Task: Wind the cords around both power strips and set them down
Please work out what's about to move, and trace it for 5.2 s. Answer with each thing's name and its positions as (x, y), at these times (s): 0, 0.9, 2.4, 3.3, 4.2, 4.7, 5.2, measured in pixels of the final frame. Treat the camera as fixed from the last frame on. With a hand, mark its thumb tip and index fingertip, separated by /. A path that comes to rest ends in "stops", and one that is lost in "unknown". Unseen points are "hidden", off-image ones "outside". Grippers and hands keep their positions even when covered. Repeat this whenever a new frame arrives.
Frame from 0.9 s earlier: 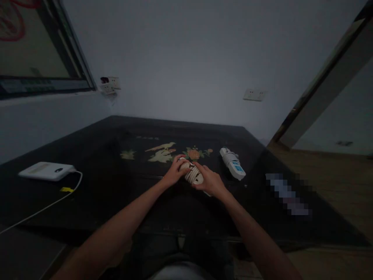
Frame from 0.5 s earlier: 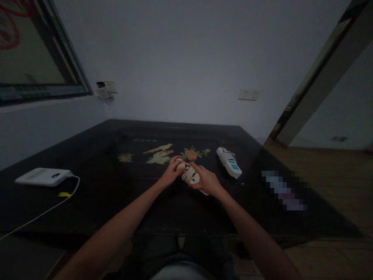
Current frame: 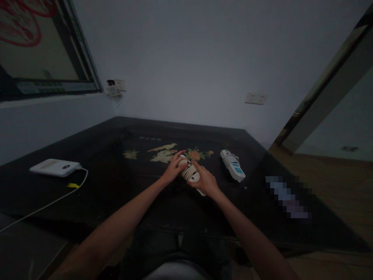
cream power strip with cord: (191, 174) (202, 164) (180, 186) (168, 209) (221, 148) (193, 165) (183, 175)
left hand: (187, 164)/(189, 162) (180, 154)/(190, 157) (172, 148)/(175, 151) unknown
right hand: (189, 183)/(192, 162) (200, 169)/(206, 152) (192, 204)/(182, 168) (193, 234)/(171, 194) (214, 153)/(227, 142) (199, 190)/(195, 156) (188, 193)/(183, 160)

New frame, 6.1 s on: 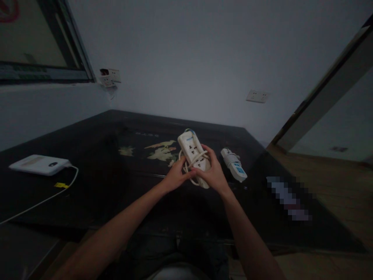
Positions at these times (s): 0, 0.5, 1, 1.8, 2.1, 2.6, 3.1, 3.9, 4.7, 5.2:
cream power strip with cord: (194, 156) (185, 158) (184, 156) (178, 149) (187, 154) (177, 148) (185, 156) (186, 156) (187, 155) (176, 146)
left hand: (196, 171)/(194, 158) (187, 162)/(186, 156) (184, 159)/(183, 153) (181, 153)/(177, 147) (190, 163)/(185, 149) (175, 152)/(171, 140) (184, 159)/(181, 147) (185, 161)/(182, 144) (182, 161)/(182, 144) (174, 150)/(173, 139)
right hand: (193, 168)/(202, 146) (210, 154)/(205, 150) (200, 161)/(199, 159) (201, 160)/(202, 151) (202, 158)/(202, 147) (222, 165)/(222, 166) (242, 165)/(240, 139) (214, 157)/(217, 156) (209, 165)/(208, 157) (242, 177)/(239, 179)

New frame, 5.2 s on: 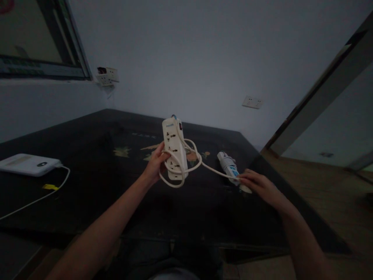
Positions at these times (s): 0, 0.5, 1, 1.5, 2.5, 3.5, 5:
cream power strip with cord: (175, 149) (180, 152) (187, 157) (184, 156) (142, 150) (131, 148) (132, 149)
white power strip with blue sockets: (230, 168) (230, 168) (230, 168) (230, 168) (230, 168) (230, 168) (190, 168)
left hand: (172, 152)/(171, 141) (179, 155)/(172, 145) (186, 162)/(179, 147) (182, 159)/(179, 147) (143, 149)/(145, 145) (131, 146)/(127, 144) (185, 159)/(184, 156)
right hand: (238, 180)/(235, 182) (196, 183)/(201, 177) (203, 165)/(208, 159) (206, 187)/(201, 183) (159, 170)/(161, 167) (192, 163)/(188, 163) (198, 177)/(188, 162)

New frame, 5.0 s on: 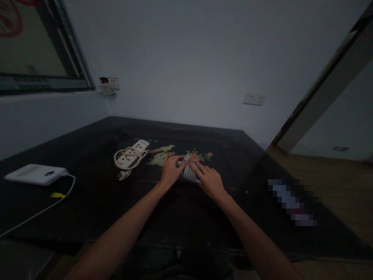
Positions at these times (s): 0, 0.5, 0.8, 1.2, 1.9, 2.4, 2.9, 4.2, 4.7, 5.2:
white power strip with blue sockets: (191, 171) (190, 169) (197, 163) (205, 157) (203, 182) (222, 165) (218, 154) (195, 203) (227, 151) (199, 190)
left hand: (187, 162)/(185, 158) (184, 159)/(183, 157) (178, 152)/(176, 147) (197, 171)/(197, 163) (189, 170)/(188, 144) (192, 171)/(194, 147) (206, 182)/(205, 180) (196, 167)/(198, 155) (203, 196)/(216, 172) (187, 159)/(187, 146)
right hand: (201, 180)/(189, 164) (199, 176)/(185, 167) (205, 174)/(196, 158) (206, 172)/(210, 152) (216, 203)/(203, 169) (223, 177)/(222, 154) (216, 171)/(223, 150) (221, 226)/(198, 174) (224, 162)/(233, 147) (219, 213)/(205, 179)

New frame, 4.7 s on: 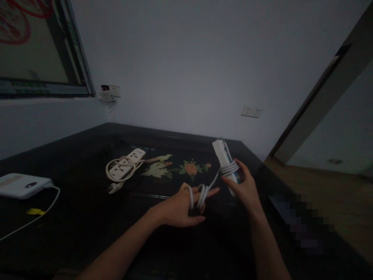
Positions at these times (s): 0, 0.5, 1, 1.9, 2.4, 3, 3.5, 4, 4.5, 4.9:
white power strip with blue sockets: (227, 166) (196, 210) (226, 166) (215, 183) (219, 168) (195, 191) (189, 180) (188, 181) (196, 175) (192, 173)
left hand: (202, 216)/(216, 188) (185, 173)/(185, 158) (206, 222)/(219, 199) (189, 180)/(191, 163) (199, 208)/(206, 204) (195, 208)/(199, 191) (186, 176)/(191, 176) (189, 175)/(195, 179) (192, 179)/(192, 181) (197, 185)/(192, 173)
right hand: (223, 177)/(233, 161) (220, 239)/(203, 197) (220, 177)/(232, 163) (220, 198)/(216, 178) (228, 199)/(226, 165) (209, 214)/(201, 176) (192, 200)/(195, 174) (192, 200)/(194, 174) (195, 191)/(204, 171) (189, 199)/(199, 170)

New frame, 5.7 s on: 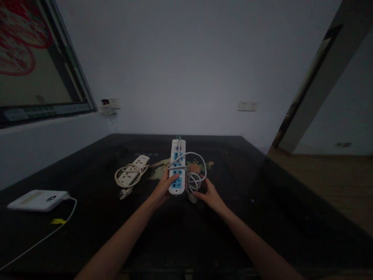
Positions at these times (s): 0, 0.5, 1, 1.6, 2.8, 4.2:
white power strip with blue sockets: (177, 166) (184, 174) (182, 174) (182, 174) (184, 168) (176, 165)
left hand: (181, 173)/(177, 167) (185, 183)/(182, 169) (184, 182)/(181, 175) (184, 183)/(182, 172) (182, 179)/(179, 168) (174, 171)/(175, 168)
right hand: (195, 190)/(200, 177) (201, 184)/(203, 176) (211, 183)/(212, 169) (214, 185)/(212, 166) (212, 175)/(212, 174) (213, 175)/(210, 170)

